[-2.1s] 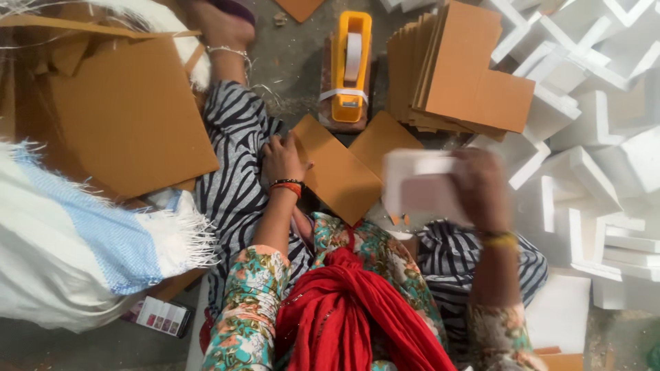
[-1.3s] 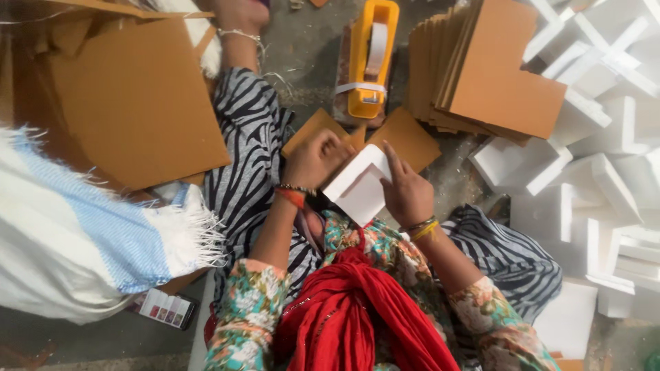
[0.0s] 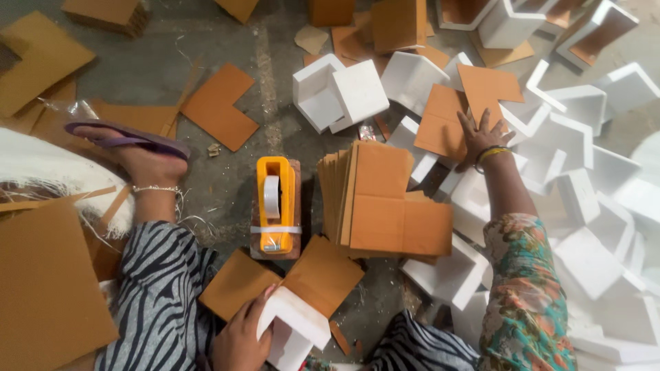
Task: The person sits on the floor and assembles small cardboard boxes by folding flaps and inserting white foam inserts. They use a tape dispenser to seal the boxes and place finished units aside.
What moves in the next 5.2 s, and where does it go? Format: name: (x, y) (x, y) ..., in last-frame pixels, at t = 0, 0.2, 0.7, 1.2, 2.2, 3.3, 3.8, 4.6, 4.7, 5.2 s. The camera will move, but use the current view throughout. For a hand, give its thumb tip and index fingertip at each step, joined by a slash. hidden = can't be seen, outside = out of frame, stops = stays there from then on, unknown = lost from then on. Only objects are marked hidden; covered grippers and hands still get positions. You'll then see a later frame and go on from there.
white foam corner piece: (294, 326) (294, 323) (292, 331) (293, 342) (271, 320) (266, 358) (234, 292) (240, 296) (242, 298) (252, 302)
L-shaped orange cardboard piece: (443, 122) (446, 111) (409, 193) (405, 296) outside outside (256, 319) (252, 329) (254, 329) (261, 328)
L-shaped orange cardboard piece: (487, 93) (487, 90) (438, 112) (358, 159) stops
L-shaped brown cardboard piece: (299, 280) (299, 280) (299, 280) (299, 280) (299, 280) (310, 286) (249, 270) hidden hidden hidden
left hand: (268, 327)/(273, 281) (267, 326)/(271, 283) (272, 319)/(274, 279) (273, 326)/(274, 288) (262, 320)/(261, 290) (237, 366)/(232, 331) (236, 317)/(192, 282) (246, 303)/(241, 282) (248, 309)/(242, 284) (231, 310)/(249, 291)
right hand: (459, 174)/(464, 114) (463, 150)/(457, 119) (465, 221)/(439, 194) outside/(400, 363) outside (382, 280)/(353, 281) (267, 266)/(262, 273) (273, 303)/(282, 316) (279, 297)/(292, 302) (271, 248)/(279, 248)

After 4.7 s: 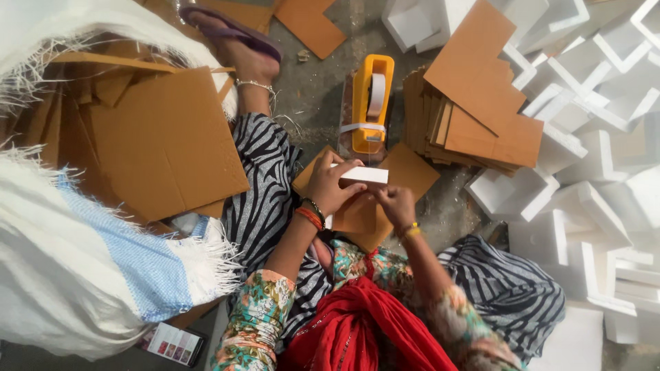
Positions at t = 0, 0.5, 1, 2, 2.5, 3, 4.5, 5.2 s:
white foam corner piece: (359, 176) (364, 182) (362, 208) (364, 169) (362, 178) (377, 219) (374, 176) (406, 239)
L-shaped brown cardboard piece: hidden hidden (362, 180) hidden hidden (364, 196) hidden (389, 207)
left hand: (362, 187)/(360, 164) (342, 188)/(364, 172) (349, 207)/(356, 195) (369, 176)/(368, 156) (354, 184)/(367, 166) (361, 215)/(376, 209) (362, 188)/(371, 164) (385, 232)/(403, 224)
right hand: (370, 192)/(379, 200) (368, 148)/(372, 152) (407, 185)/(391, 178) (384, 178)/(384, 190) (382, 156)/(366, 155) (383, 191)/(378, 184) (374, 185)/(384, 160) (413, 200)/(403, 188)

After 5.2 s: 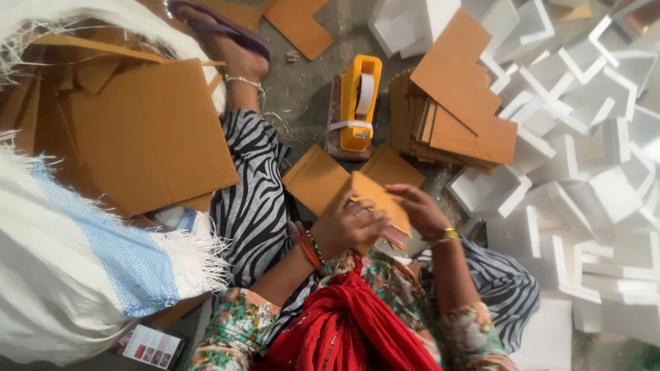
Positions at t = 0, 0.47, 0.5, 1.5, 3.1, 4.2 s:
white foam corner piece: (390, 235) (340, 187) (336, 183) (352, 175) hidden hidden
white foam corner piece: (535, 147) (535, 147) (535, 147) (535, 147) (535, 147) (388, 204)
left hand: (370, 227)/(387, 219) (352, 187)/(339, 159) (350, 185)/(337, 160) (371, 184)/(355, 161) (341, 190)/(330, 172) (320, 177)/(304, 167)
right hand: (396, 198)/(386, 187) (391, 174)/(388, 153) (384, 167)/(383, 147) (362, 143)/(370, 152) (567, 121)/(594, 104) (383, 204)/(399, 170)

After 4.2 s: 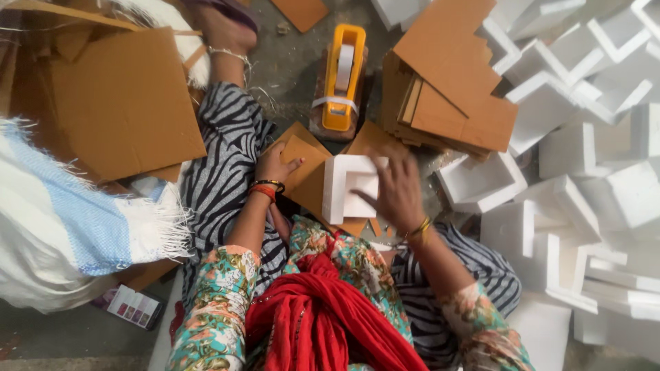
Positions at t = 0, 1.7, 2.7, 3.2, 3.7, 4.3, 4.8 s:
white foam corner piece: (351, 190) (337, 179) (340, 155) (356, 167) (338, 180) (324, 159) (320, 139)
L-shaped orange cardboard piece: (445, 57) (407, 160) (340, 188) (340, 194) (328, 205) (328, 189) (323, 175)
L-shaped brown cardboard piece: (315, 180) (315, 180) (315, 180) (315, 180) (315, 180) (307, 141) hidden
left hand: (304, 159)/(289, 149) (332, 178)/(336, 139) (330, 169)/(332, 145) (339, 161)/(336, 140) (309, 184)/(326, 149) (322, 173)/(303, 130) (325, 145)/(323, 128)
right hand: (354, 190)/(367, 155) (436, 177)/(421, 165) (346, 224)/(324, 200) (339, 234)/(333, 191) (368, 233)/(367, 233) (339, 153)/(346, 156) (344, 90)/(348, 104)

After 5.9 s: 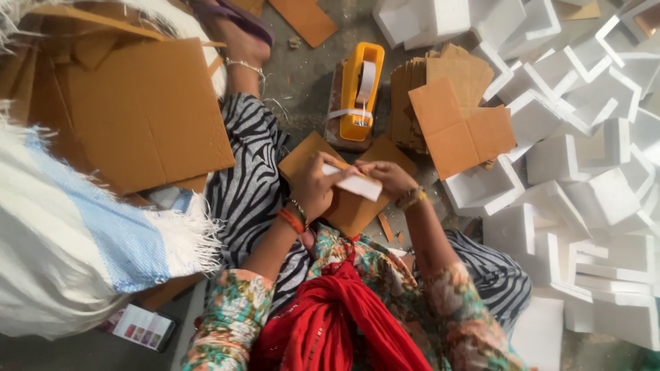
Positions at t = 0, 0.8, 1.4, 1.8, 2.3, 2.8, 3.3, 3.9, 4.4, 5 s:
white foam corner piece: (354, 183) (349, 161) (353, 157) (349, 158) (363, 195) (325, 152) (348, 151) (350, 149) (356, 151) (353, 186)
L-shaped orange cardboard piece: (345, 208) (337, 194) (341, 190) (343, 190) (339, 186) (334, 181) (337, 184) (340, 186) (340, 185) hidden
L-shaped brown cardboard piece: (342, 165) hidden hidden hidden (349, 184) hidden hidden hidden hidden (383, 215)
left hand: (330, 179)/(356, 168) (344, 169)/(348, 148) (346, 164)/(351, 147) (339, 167)/(353, 148) (341, 187)/(359, 180) (311, 144)/(304, 135) (342, 156)/(346, 141) (346, 161)/(350, 139) (341, 161)/(358, 145) (342, 177)/(328, 146)
right hand: (366, 165)/(360, 163) (364, 154)/(363, 143) (363, 170)/(358, 177) (357, 149)/(354, 141) (368, 169)/(362, 166) (359, 161)/(363, 139) (359, 98)/(361, 107) (354, 165)/(365, 148) (360, 144)/(362, 147) (407, 188)/(402, 174)

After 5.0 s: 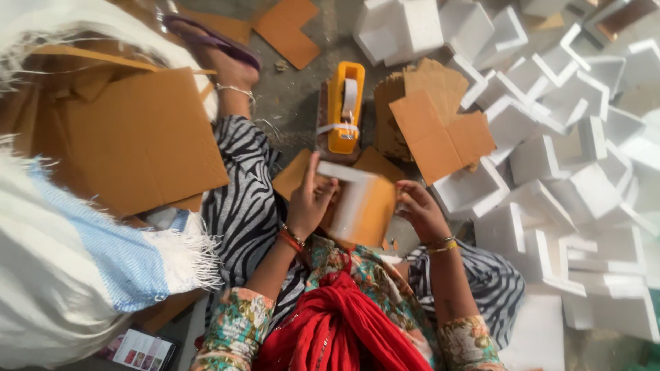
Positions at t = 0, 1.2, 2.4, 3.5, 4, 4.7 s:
white foam corner piece: (349, 194) (337, 175) hidden hidden hidden hidden
white foam corner piece: (471, 190) (471, 190) (471, 190) (365, 174) (345, 200) (346, 206)
L-shaped brown cardboard piece: (374, 209) (366, 198) hidden hidden hidden hidden
left hand: (338, 185)/(324, 156) (355, 185)/(342, 162) (343, 195)/(347, 184) (313, 192)/(295, 153) (311, 189)/(292, 151) (326, 202)/(334, 166)
right hand: (399, 194)/(394, 181) (356, 142)/(362, 153) (601, 82)/(619, 72) (403, 196)/(394, 175) (375, 208)/(356, 198) (415, 175)/(427, 135)

